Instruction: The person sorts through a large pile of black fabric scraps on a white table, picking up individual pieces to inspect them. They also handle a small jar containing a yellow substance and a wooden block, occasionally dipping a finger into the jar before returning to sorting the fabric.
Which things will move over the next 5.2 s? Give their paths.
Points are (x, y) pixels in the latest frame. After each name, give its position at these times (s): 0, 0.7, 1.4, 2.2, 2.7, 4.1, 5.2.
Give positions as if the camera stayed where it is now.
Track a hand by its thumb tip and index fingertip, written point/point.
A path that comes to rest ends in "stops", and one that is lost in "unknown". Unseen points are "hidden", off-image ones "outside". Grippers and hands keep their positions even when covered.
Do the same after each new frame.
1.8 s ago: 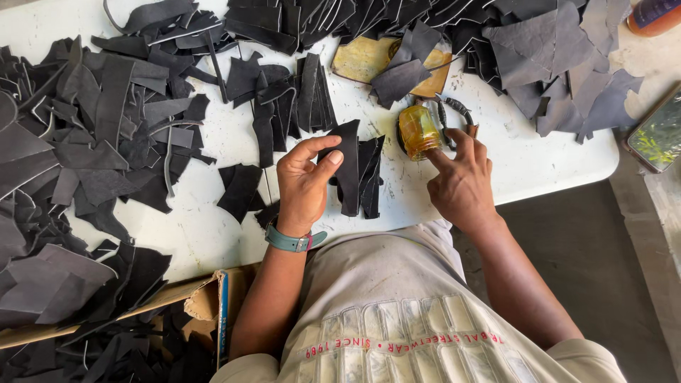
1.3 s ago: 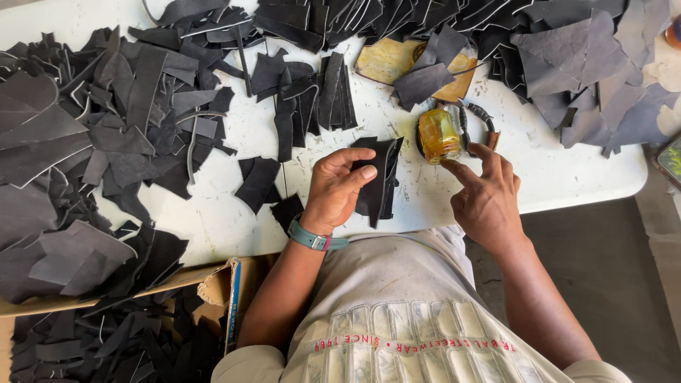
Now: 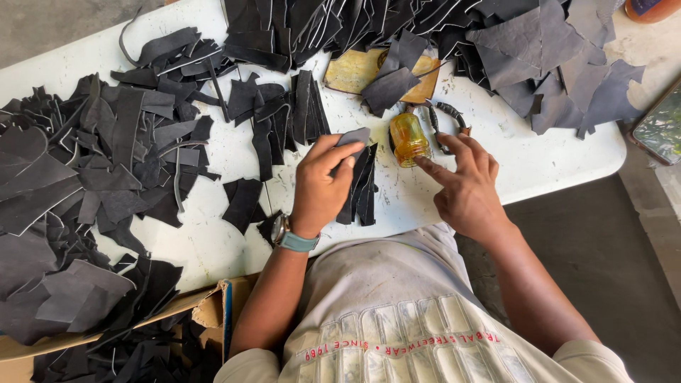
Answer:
tapered black fabric scrap: (347, 149) (335, 150) (336, 161) (356, 184) (353, 183) (348, 156) (351, 167)
left hand: (352, 161)/(359, 144) (339, 152)/(341, 138) (337, 163)/(337, 148) (354, 181)/(357, 153) (350, 177)/(354, 150) (360, 186)/(347, 134) (349, 209)/(351, 132)
right hand: (447, 192)/(417, 162) (449, 184)/(491, 140) (397, 168)/(439, 102) (400, 207)/(382, 150) (392, 211)/(370, 183) (399, 223)/(372, 179) (394, 216)/(365, 210)

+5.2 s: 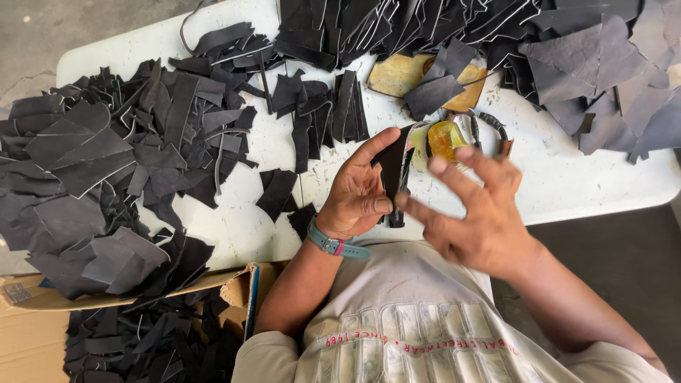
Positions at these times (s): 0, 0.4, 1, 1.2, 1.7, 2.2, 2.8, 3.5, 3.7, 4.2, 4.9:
tapered black fabric scrap: (393, 165) (392, 167) (402, 182) (398, 188) (402, 192) (331, 77) (367, 105) (363, 102) (361, 101) stops
short wide gray-black fabric scrap: (433, 96) (433, 96) (433, 96) (433, 96) (433, 96) (433, 96) (433, 96) (425, 89) (404, 119) (395, 135) (410, 151)
left hand: (388, 206)/(396, 132) (399, 185)/(396, 142) (396, 182)/(401, 152) (397, 185)/(404, 154) (400, 183)/(409, 153) (325, 79)/(319, 61) (367, 121)/(377, 107) (422, 89)/(411, 68) (403, 106)/(383, 70) (393, 141)/(383, 96) (362, 136)/(377, 91)
right hand: (430, 218)/(404, 208) (447, 220)/(425, 193) (443, 218)/(409, 197) (451, 191)/(419, 171) (444, 202)/(416, 176) (477, 197)/(488, 151) (504, 184)/(511, 142) (468, 187)/(459, 158) (466, 184)/(457, 155) (468, 203)/(457, 177) (431, 175)/(471, 119)

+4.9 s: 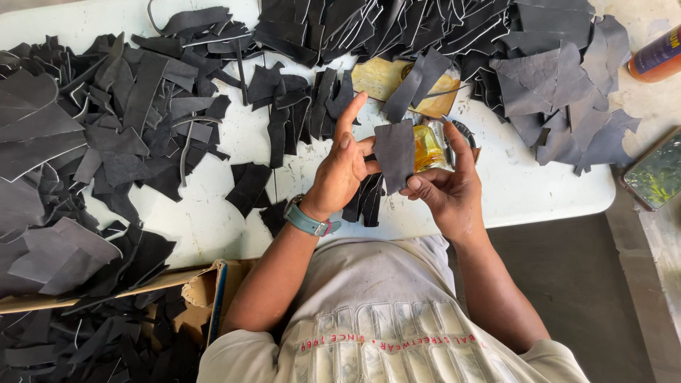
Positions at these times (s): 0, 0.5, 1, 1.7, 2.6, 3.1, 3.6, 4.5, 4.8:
short wide gray-black fabric scrap: (395, 155) (386, 156) (394, 163) (384, 177) (383, 183) (386, 171) (392, 170) (328, 113) (278, 168)
left hand: (352, 138)/(366, 95) (380, 158)/(384, 125) (351, 144)/(377, 111) (381, 172)/(386, 148) (382, 179)/(392, 148) (381, 186)/(390, 145) (387, 196)/(398, 147) (333, 102)/(329, 64) (279, 156)/(273, 144)
right hand: (412, 180)/(450, 129) (445, 172)/(456, 128) (456, 165)/(439, 130) (464, 203)/(422, 156) (415, 213)/(405, 171) (406, 231)/(397, 191) (413, 233)/(404, 201) (416, 240)/(412, 198) (416, 226)/(415, 188)

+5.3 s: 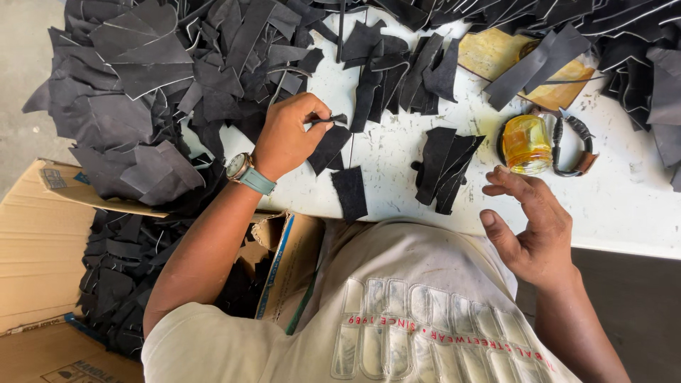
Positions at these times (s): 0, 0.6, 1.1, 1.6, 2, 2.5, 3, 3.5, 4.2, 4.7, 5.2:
short wide gray-black fabric scrap: (331, 119) (323, 117) (321, 111) (336, 131) (322, 134) stops
long black fabric strip: (249, 35) (249, 35) (249, 35) (249, 35) hidden hidden hidden hidden (353, 39) (449, 60) (483, 83)
left hand: (329, 124)/(324, 116) (319, 123)/(310, 118) (314, 124)/(311, 124) (339, 129)/(340, 119) (304, 30)/(304, 24) (298, 53)/outside (258, 20)/outside (260, 39)/(255, 28) (341, 4)/(351, 3) (469, 30)/(474, 5) (474, 79)/(504, 7)
right hand: (484, 212)/(499, 173) (391, 217)/(387, 156) (404, 220)/(410, 153) (454, 226)/(463, 172) (484, 211)/(497, 164) (411, 193)/(408, 146) (423, 197)/(423, 152) (432, 193)/(435, 146) (545, 192)/(540, 160) (533, 199)/(524, 163) (538, 206)/(521, 176)

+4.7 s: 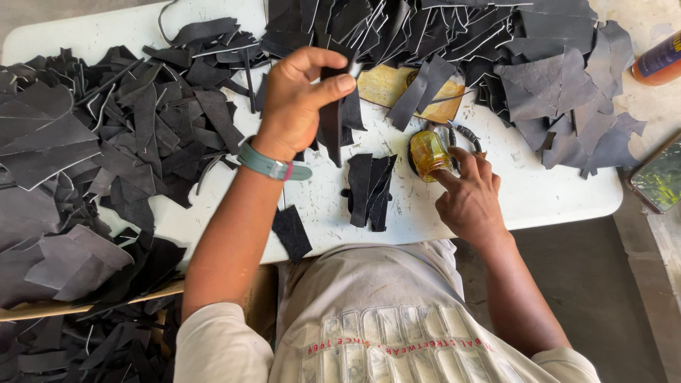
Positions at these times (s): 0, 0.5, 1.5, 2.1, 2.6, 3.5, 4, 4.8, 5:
long black fabric strip: (333, 106) (365, 120) (403, 182) (394, 178) (397, 168) (387, 138) (377, 126) (382, 139) (379, 139)
left hand: (345, 79)/(343, 60) (362, 115)/(365, 59) (400, 173)/(409, 130) (391, 166)/(401, 130) (393, 182)/(402, 130) (397, 176)/(397, 125) (391, 174)/(382, 120) (380, 188)/(382, 127) (378, 186)/(379, 125)
right hand: (448, 199)/(432, 171) (453, 205)/(432, 183) (445, 199)/(441, 134) (428, 222)/(409, 195) (420, 227)/(413, 174) (432, 226)/(413, 173) (422, 224)/(406, 163) (425, 237)/(404, 195) (420, 254)/(401, 214)

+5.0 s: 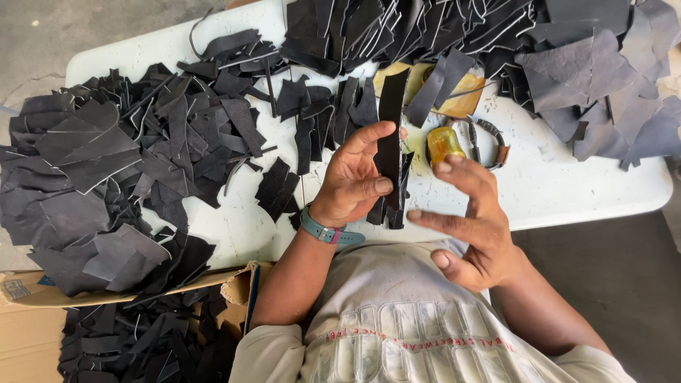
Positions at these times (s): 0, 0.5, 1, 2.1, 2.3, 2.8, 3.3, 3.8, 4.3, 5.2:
long black fabric strip: (390, 138) (397, 157) (402, 170) (342, 130) (335, 113) (367, 89) (362, 104) stops
slightly curved dark gray fabric strip: (244, 126) (244, 126) (244, 126) (244, 126) (244, 126) (244, 126) (244, 126) (238, 121) (278, 88) (425, 149)
left hand: (389, 185)/(391, 124) (388, 190)/(394, 139) (395, 198)/(402, 150) (339, 153)/(332, 149) (340, 137)/(324, 128) (359, 101)/(362, 96) (316, 108)/(328, 100) (235, 137)/(242, 134) (266, 74)/(262, 75) (397, 173)/(392, 143)
right hand: (430, 254)/(411, 213) (421, 216)/(414, 169) (437, 190)/(445, 133) (413, 215)/(444, 151) (433, 205)/(470, 143) (445, 205)/(475, 146) (437, 204)/(450, 152) (461, 203)/(456, 180) (452, 198)/(445, 168) (446, 131)/(480, 66)

